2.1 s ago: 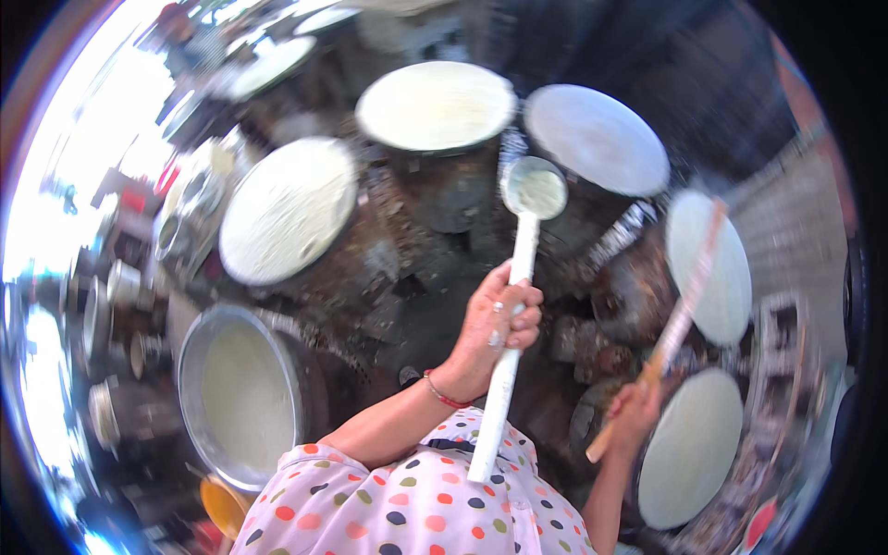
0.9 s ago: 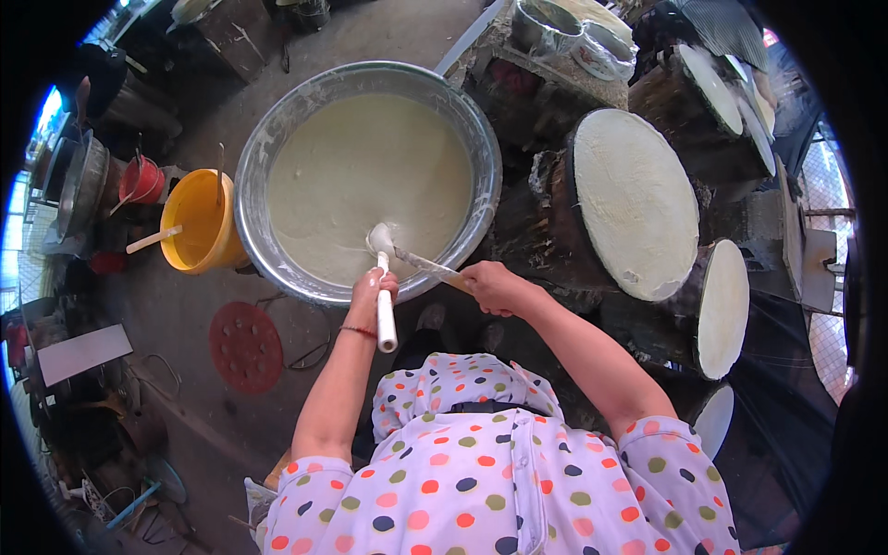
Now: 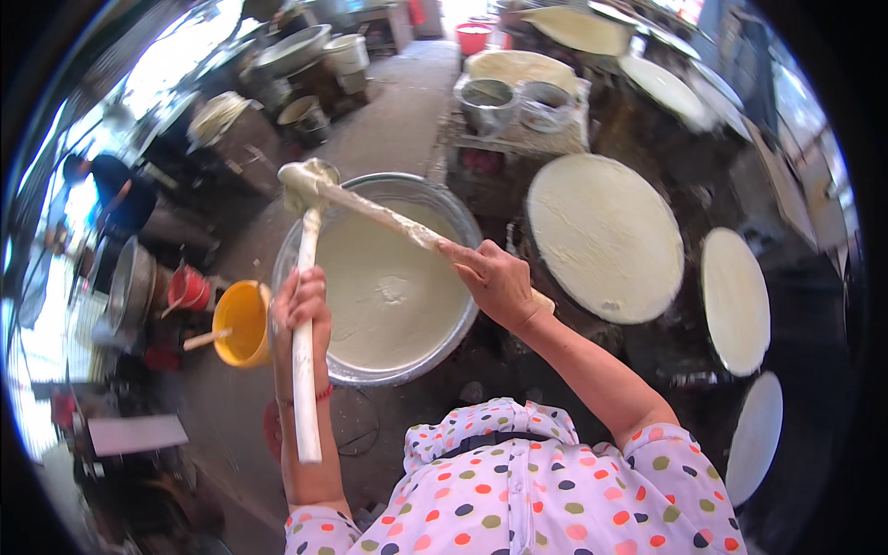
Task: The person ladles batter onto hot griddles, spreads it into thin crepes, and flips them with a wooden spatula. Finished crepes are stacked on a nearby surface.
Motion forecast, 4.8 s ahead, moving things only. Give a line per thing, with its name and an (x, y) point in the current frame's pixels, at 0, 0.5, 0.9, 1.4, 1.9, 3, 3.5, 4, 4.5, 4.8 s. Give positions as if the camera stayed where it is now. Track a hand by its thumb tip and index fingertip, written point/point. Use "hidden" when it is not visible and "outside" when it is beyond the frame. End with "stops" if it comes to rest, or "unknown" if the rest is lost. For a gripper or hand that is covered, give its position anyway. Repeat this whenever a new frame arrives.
metal ladle with long white handle: (302, 298) (640, 260) (779, 436) (735, 456) (779, 416) (788, 403) (774, 398) (771, 386) (766, 379) (759, 383)
long flat wooden spatula: (423, 236) (674, 331) (699, 514) (710, 507) (719, 484) (749, 436) (750, 437) (752, 435) (751, 437) (752, 429)
left hand: (289, 271)/(296, 275) (640, 235)/(644, 247) (790, 428)/(788, 434) (741, 461)/(753, 457) (781, 420)/(795, 416) (791, 406)/(792, 397) (778, 402)/(775, 401) (776, 396)/(770, 395) (770, 392)/(766, 388) (764, 394)/(760, 387)
right hand: (462, 268)/(444, 244) (662, 376)/(681, 361) (687, 519)/(698, 519) (692, 515)/(702, 514) (709, 489)/(710, 489) (739, 446)/(743, 443) (736, 454)/(740, 450) (739, 459)/(744, 453) (738, 469)/(741, 463) (742, 457)/(745, 447)

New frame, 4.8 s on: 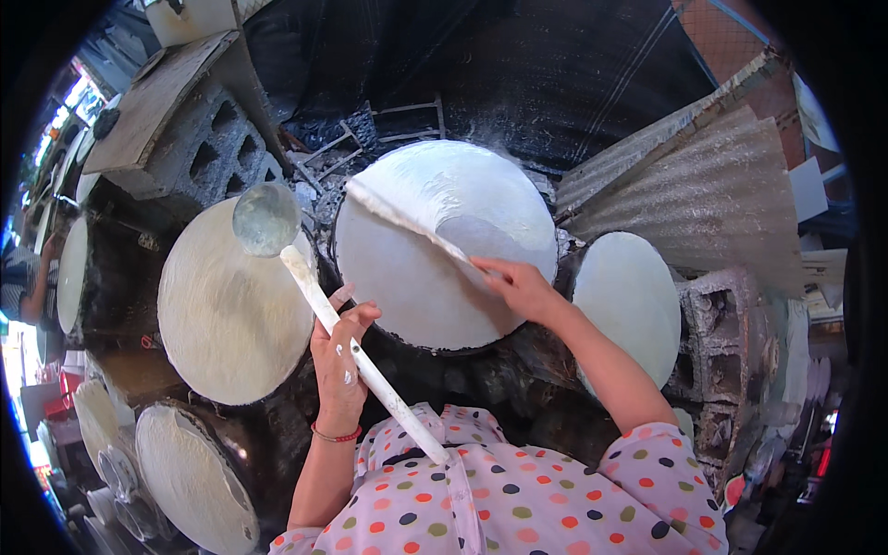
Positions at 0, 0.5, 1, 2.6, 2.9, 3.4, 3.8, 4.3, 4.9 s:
metal ladle with long white handle: (332, 322) (353, 357) (369, 371) (267, 469) (264, 478) (271, 482) (303, 477) (323, 464) (325, 448)
long flat wooden spatula: (447, 247) (458, 258) (497, 228) (356, 333) (417, 373) (449, 369) (454, 369) (478, 357) (531, 312)
left hand: (351, 314)/(351, 291) (373, 348)/(361, 322) (386, 357)/(370, 331) (279, 467)/(272, 433) (274, 479)/(269, 442) (287, 486)/(283, 449) (316, 482)/(310, 438) (342, 468)/(335, 424) (346, 452)/(335, 406)
right hand: (487, 279)/(475, 261) (522, 271)/(503, 256) (516, 241)/(499, 226) (351, 347)/(354, 330) (417, 394)/(409, 380) (455, 400)/(448, 399) (477, 400)/(476, 397) (507, 395)/(508, 392) (543, 352)/(545, 356)

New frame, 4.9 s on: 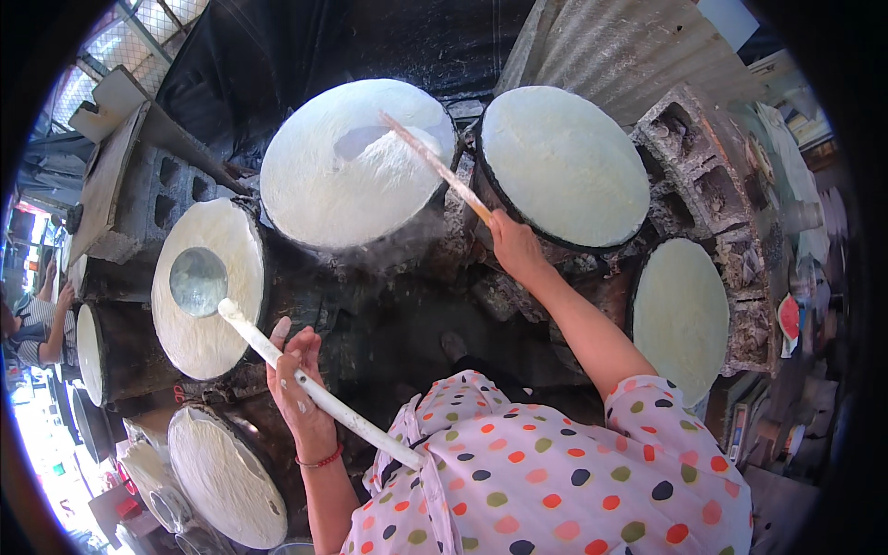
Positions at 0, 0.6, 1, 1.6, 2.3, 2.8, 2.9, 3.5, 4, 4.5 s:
metal ladle with long white handle: (277, 361) (276, 362) (290, 352) (289, 357) (327, 240) (310, 267) (304, 294) (240, 450) (216, 319) (214, 343)
long flat wooden spatula: (458, 187) (460, 158) (431, 177) (390, 206) (464, 216) (400, 149) (412, 171) (298, 256) (261, 271) (242, 261)
left hand: (289, 351)/(283, 322) (287, 352)/(280, 325) (298, 343)/(296, 315) (297, 348)/(292, 320) (322, 218)/(302, 206) (286, 238)/(294, 236) (274, 253)/(286, 262) (216, 435)/(213, 423) (202, 303)/(189, 298) (209, 330)/(191, 327)
right hand: (489, 220)/(496, 226) (474, 187)/(471, 175) (434, 188)/(432, 174) (414, 230)/(410, 209) (473, 235)/(459, 219) (435, 216)/(427, 188) (456, 202)/(443, 178) (322, 286)/(315, 262) (273, 285)/(263, 262) (269, 265)/(256, 254)

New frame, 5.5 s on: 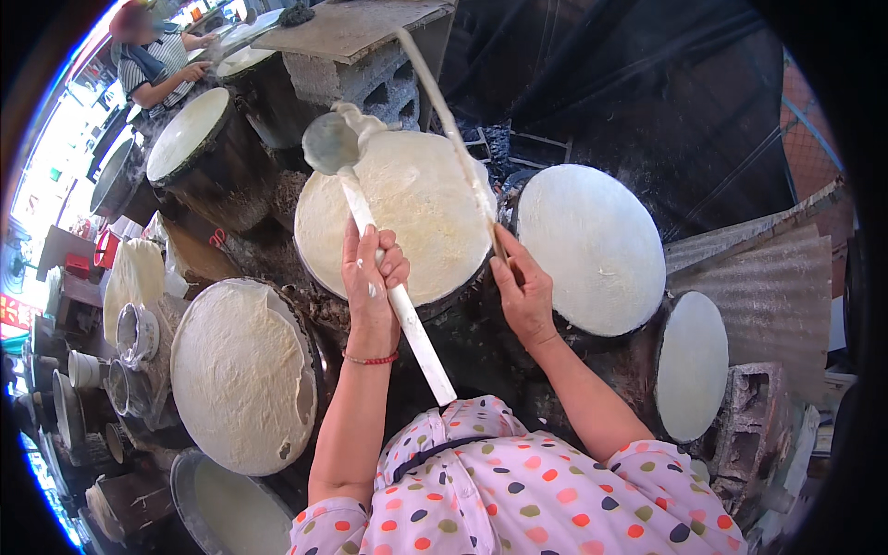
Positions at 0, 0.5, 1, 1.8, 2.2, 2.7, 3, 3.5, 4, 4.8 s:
metal ladle with long white handle: (375, 250) (338, 311) (411, 279) (395, 292) (379, 283) (328, 339) (311, 356) (286, 374) (273, 386) (224, 517)
long flat wooden spatula: (479, 190) (451, 263) (479, 274) (464, 289) (474, 237) (469, 228) (403, 256) (450, 269) (472, 236) (320, 252)
left hand: (367, 230)/(369, 215) (332, 287)/(322, 264) (419, 260)/(397, 236) (402, 280)/(378, 257) (375, 268)/(374, 248) (316, 318)/(320, 307) (293, 333)/(303, 339) (267, 354)/(270, 334) (245, 366)/(260, 377) (187, 508)/(197, 510)
right hand: (490, 268)/(492, 239) (479, 309)/(476, 281) (495, 328)/(501, 299) (470, 327)/(472, 305) (476, 313)/(484, 283) (476, 269)/(471, 246) (434, 283)/(427, 260) (485, 318)/(483, 288) (491, 278)/(490, 252) (358, 300)/(348, 302)

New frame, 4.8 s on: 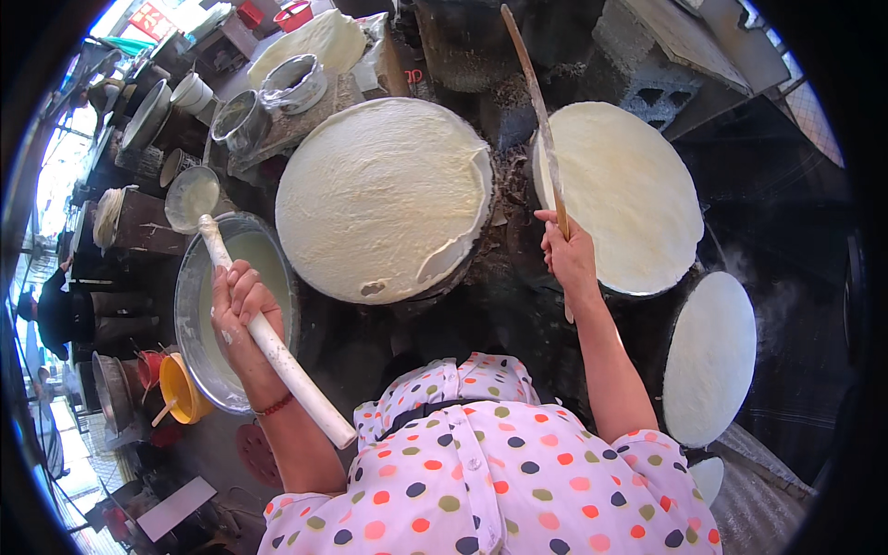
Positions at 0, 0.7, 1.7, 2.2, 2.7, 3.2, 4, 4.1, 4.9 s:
metal ladle with long white handle: (246, 305) (208, 314) (459, 279) (530, 416) (563, 513) (570, 502) (593, 524) (583, 542) (552, 552)
long flat wooden spatula: (551, 160) (482, 97) (508, 469) outside outside outside outside outside outside
left hand: (212, 267)/(224, 277) (192, 295)/(198, 298) (474, 260)/(463, 269) (567, 413)/(555, 411) (595, 512)/(584, 513) (602, 500)/(588, 501) (603, 526)/(601, 527) (599, 543)/(592, 549) (576, 549)/(567, 552)
right hand: (547, 226)/(535, 219) (492, 141)/(501, 142) (468, 483)/(468, 479) outside outside outside outside outside/(313, 554) outside

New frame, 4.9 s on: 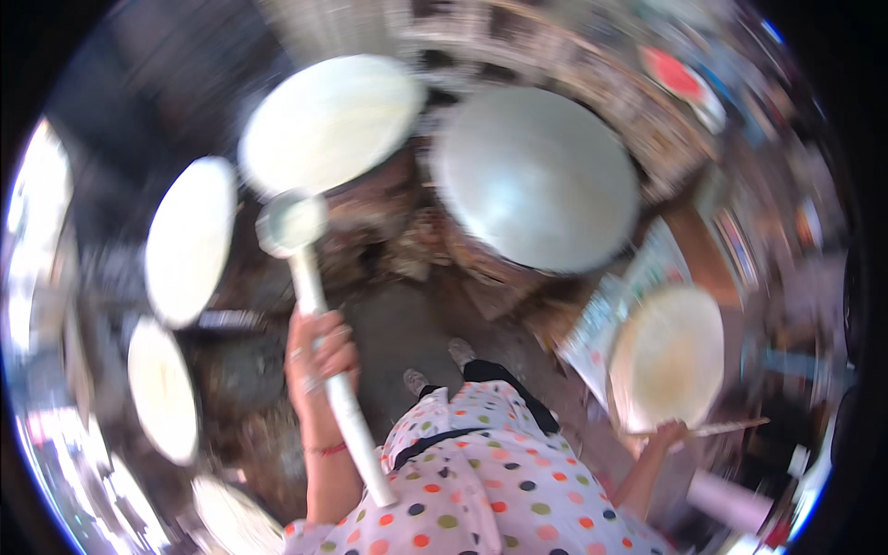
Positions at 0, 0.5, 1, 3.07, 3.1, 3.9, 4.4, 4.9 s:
metal ladle with long white handle: (323, 340) (294, 517) outside outside outside (575, 222) (528, 183) (490, 131)
long flat wooden spatula: (698, 432) (241, 355) outside (273, 486) (279, 470) (624, 254) (610, 269) (566, 231)
left hand: (300, 316)/(305, 329) (278, 516)/(274, 507) outside outside outside (594, 201)/(591, 181) (542, 180)/(557, 152) (495, 139)/(497, 105)
right hand: (679, 416)/(677, 413) (308, 383)/(296, 371) outside (321, 476)/(297, 487) (336, 464)/(311, 474) (613, 311)/(624, 294) (592, 306)/(605, 292) (555, 250)/(562, 241)

